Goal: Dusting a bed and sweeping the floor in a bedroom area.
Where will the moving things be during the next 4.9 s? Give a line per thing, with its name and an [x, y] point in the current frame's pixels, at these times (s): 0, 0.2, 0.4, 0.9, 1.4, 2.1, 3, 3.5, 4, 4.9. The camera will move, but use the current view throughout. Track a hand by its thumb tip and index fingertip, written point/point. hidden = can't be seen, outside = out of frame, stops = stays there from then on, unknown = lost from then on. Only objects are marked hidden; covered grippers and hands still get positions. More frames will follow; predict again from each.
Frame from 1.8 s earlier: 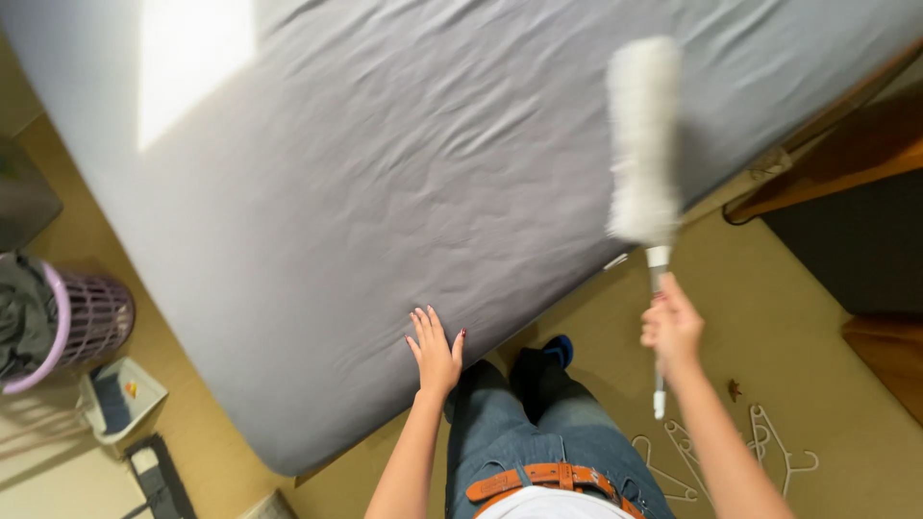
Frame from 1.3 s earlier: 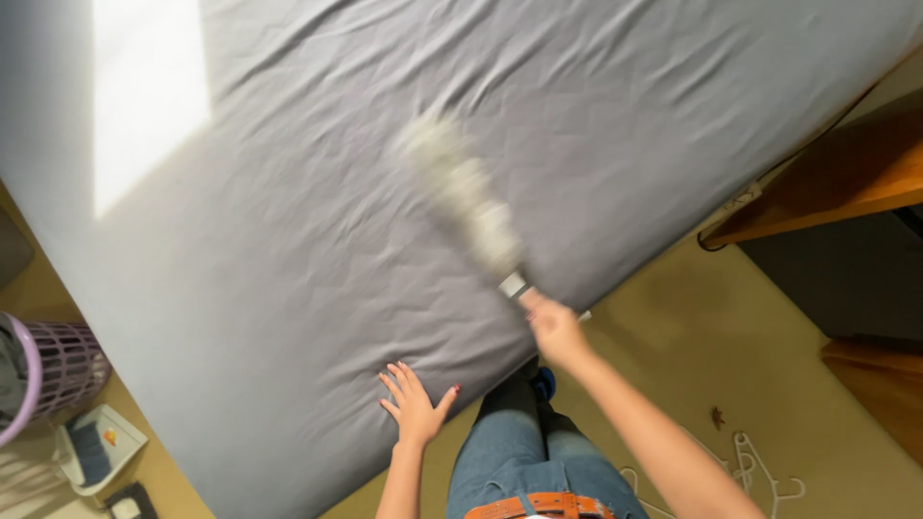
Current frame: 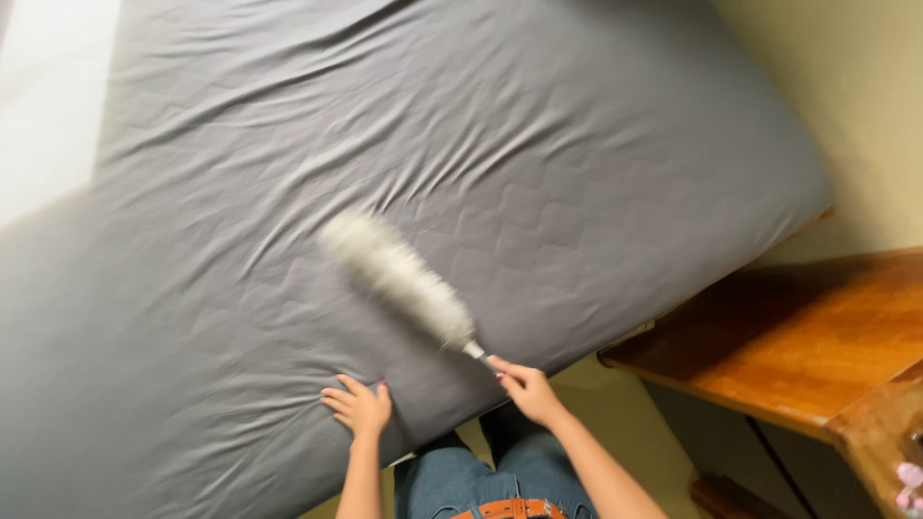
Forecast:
white fluffy duster: [415, 291] [562, 168] [801, 160] [416, 184] [684, 38] [508, 110] [433, 264] [229, 444] [375, 340] [85, 385]
left hand: [381, 382]/[329, 381] [450, 338]/[405, 316] [492, 338]/[464, 284] [518, 331]/[489, 270] [524, 341]/[491, 271] [507, 329]/[486, 268] [376, 466]/[359, 417] [338, 464]/[340, 448] [327, 427]/[322, 433] [99, 498]/[114, 495]
right hand: [511, 370]/[503, 356] [596, 299]/[602, 280] [738, 245]/[760, 230] [511, 253]/[500, 230] [644, 117]/[658, 99] [553, 209]/[553, 183] [465, 379]/[466, 350] [358, 487]/[347, 460] [392, 480]/[388, 464] [123, 478]/[128, 475]

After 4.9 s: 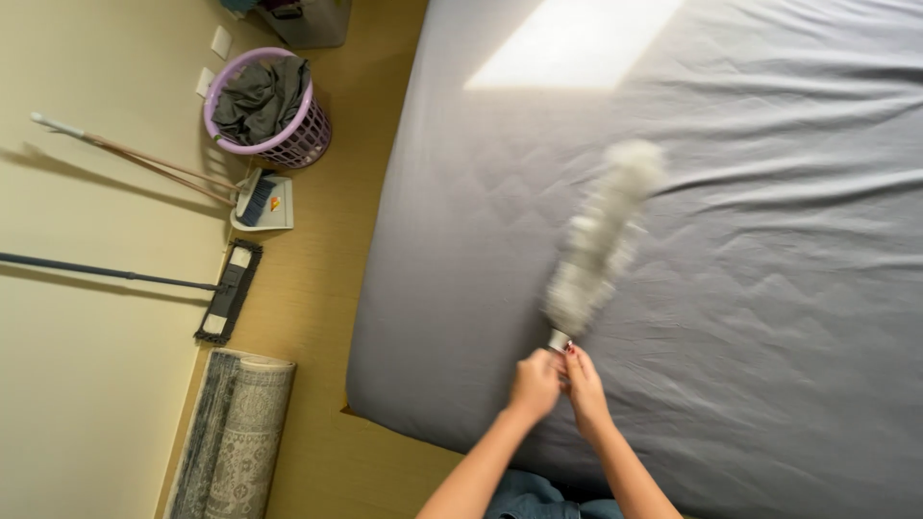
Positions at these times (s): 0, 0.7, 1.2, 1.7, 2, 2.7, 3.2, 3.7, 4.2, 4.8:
white fluffy duster: [591, 259] [657, 261] [517, 324] outside [505, 344] [203, 413] [486, 257] [237, 251] [354, 201] [483, 186]
left hand: [554, 358]/[552, 361] [539, 381]/[518, 334] [554, 414]/[531, 375] [570, 434]/[544, 395] [504, 430]/[477, 410] [283, 450]/[294, 431] [333, 408]/[344, 398] [295, 314]/[316, 320] [230, 235]/[252, 246] [312, 210]/[320, 223]
right hand: [572, 355]/[560, 350] [640, 342]/[639, 326] [599, 386]/[595, 364] [843, 442]/[874, 438] [551, 439]/[543, 416] [324, 485]/[326, 474] [447, 370]/[462, 354] [291, 327]/[294, 304] [301, 292]/[317, 278] [388, 259]/[412, 255]

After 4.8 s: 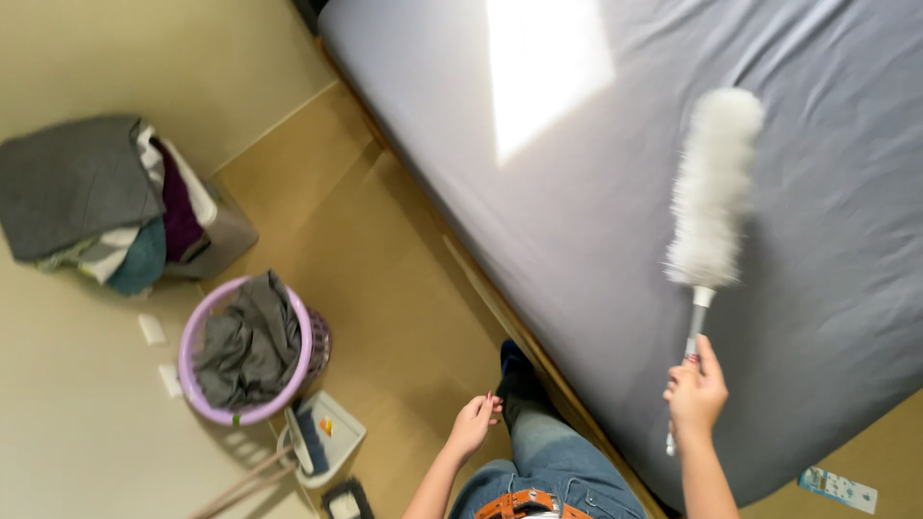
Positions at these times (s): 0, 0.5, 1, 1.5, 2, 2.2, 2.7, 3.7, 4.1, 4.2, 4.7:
white fluffy duster: [708, 223] [868, 195] [368, 162] [587, 52] [311, 218] [331, 234] [318, 245] [237, 253] [123, 191] [91, 171] [79, 180]
left hand: [491, 395]/[501, 400] [511, 284]/[514, 284] [436, 228]/[443, 226] [396, 199]/[400, 201] [391, 228]/[397, 226] [386, 250]/[388, 242] [381, 308]/[405, 298] [212, 319]/[226, 328] [122, 248]/[142, 256] [92, 230]/[115, 236] [108, 304]/[129, 296]
right hand: [683, 361]/[694, 336] [759, 268]/[783, 258] [438, 190]/[421, 173] [525, 106]/[535, 94] [375, 179]/[356, 170] [385, 228]/[365, 215] [362, 295]/[350, 280] [198, 310]/[202, 299] [94, 237]/[92, 227] [60, 219]/[59, 209] [49, 187]/[77, 206]

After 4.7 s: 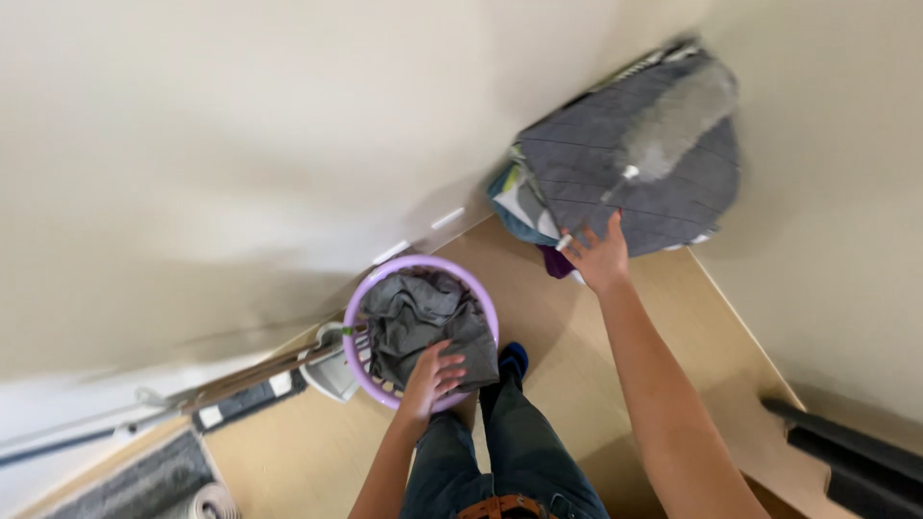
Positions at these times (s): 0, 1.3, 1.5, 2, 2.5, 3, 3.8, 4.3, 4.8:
broom with tan handle: [252, 378] [252, 378] [261, 382] [264, 416] [276, 493] outside outside [612, 481] [703, 442]
long-handled grey dustpan: [332, 368] [332, 368] [336, 372] [338, 381] [346, 431] [414, 478] [553, 473] [625, 436] [691, 399]
left hand: [434, 351]/[452, 344] [100, 421]/[92, 410] [143, 402]/[149, 382] [181, 482]/[190, 474] outside outside outside outside outside
right hand: [619, 214]/[596, 217] [390, 444]/[385, 446] [349, 478]/[344, 479] outside/[328, 509] outside outside outside outside [782, 511]/[727, 497]

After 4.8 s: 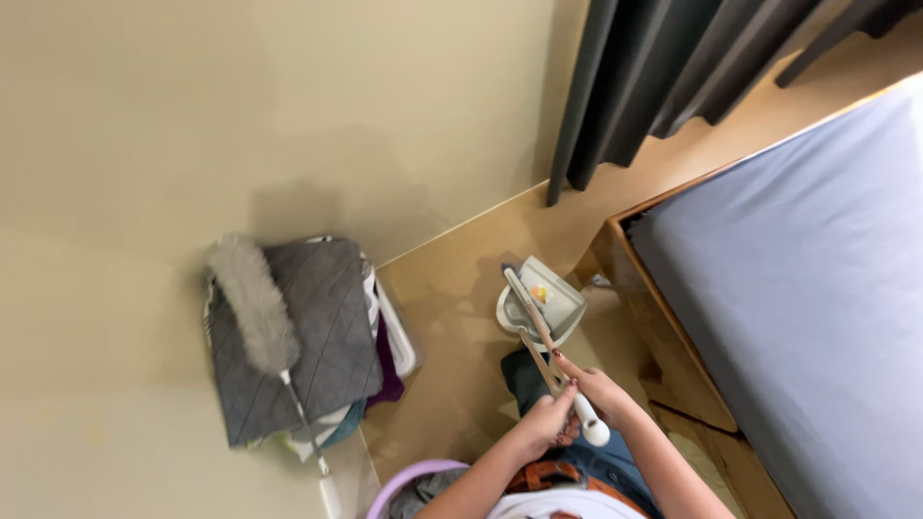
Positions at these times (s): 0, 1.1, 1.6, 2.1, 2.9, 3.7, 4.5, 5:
broom with tan handle: [549, 346] [529, 212] [512, 203] [512, 182] [562, 174] [611, 132] [719, 40] outside
long-handled grey dustpan: [544, 301] [546, 183] [530, 181] [526, 190] [520, 177] [550, 146] [681, 67] [738, 9]
left hand: [573, 384]/[576, 412] [524, 240]/[523, 260] [520, 224]/[518, 243] [528, 215]/[527, 233] [483, 213]/[474, 232] [521, 191]/[507, 195] [632, 108]/[613, 115] [704, 32]/[679, 63]
right hand: [560, 360]/[560, 388] [519, 208]/[525, 208] [517, 197]/[523, 201] [527, 187]/[533, 190] [602, 178]/[606, 184] [638, 148]/[639, 160] [725, 51]/[729, 50] outside

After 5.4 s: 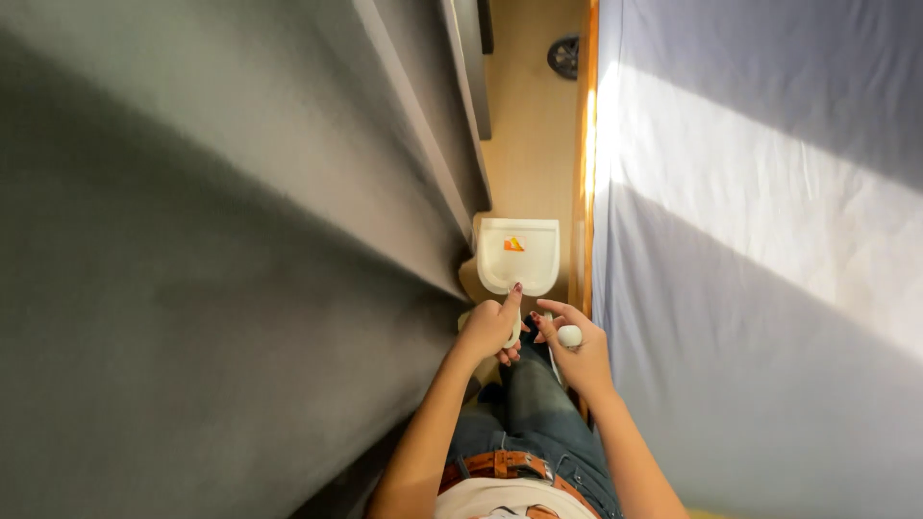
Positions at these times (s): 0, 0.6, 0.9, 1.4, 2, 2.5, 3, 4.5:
broom with tan handle: [562, 337] [575, 224] [572, 121] outside outside outside outside outside
long-handled grey dustpan: [516, 255] [525, 155] [517, 106] [518, 14] outside outside outside outside
left hand: [515, 285]/[519, 331] [509, 179]/[523, 217] [496, 114]/[510, 147] [508, 22]/[508, 54] outside outside outside outside
right hand: [541, 319]/[539, 304] [557, 195]/[555, 176] [594, 95]/[574, 102] outside outside outside outside outside

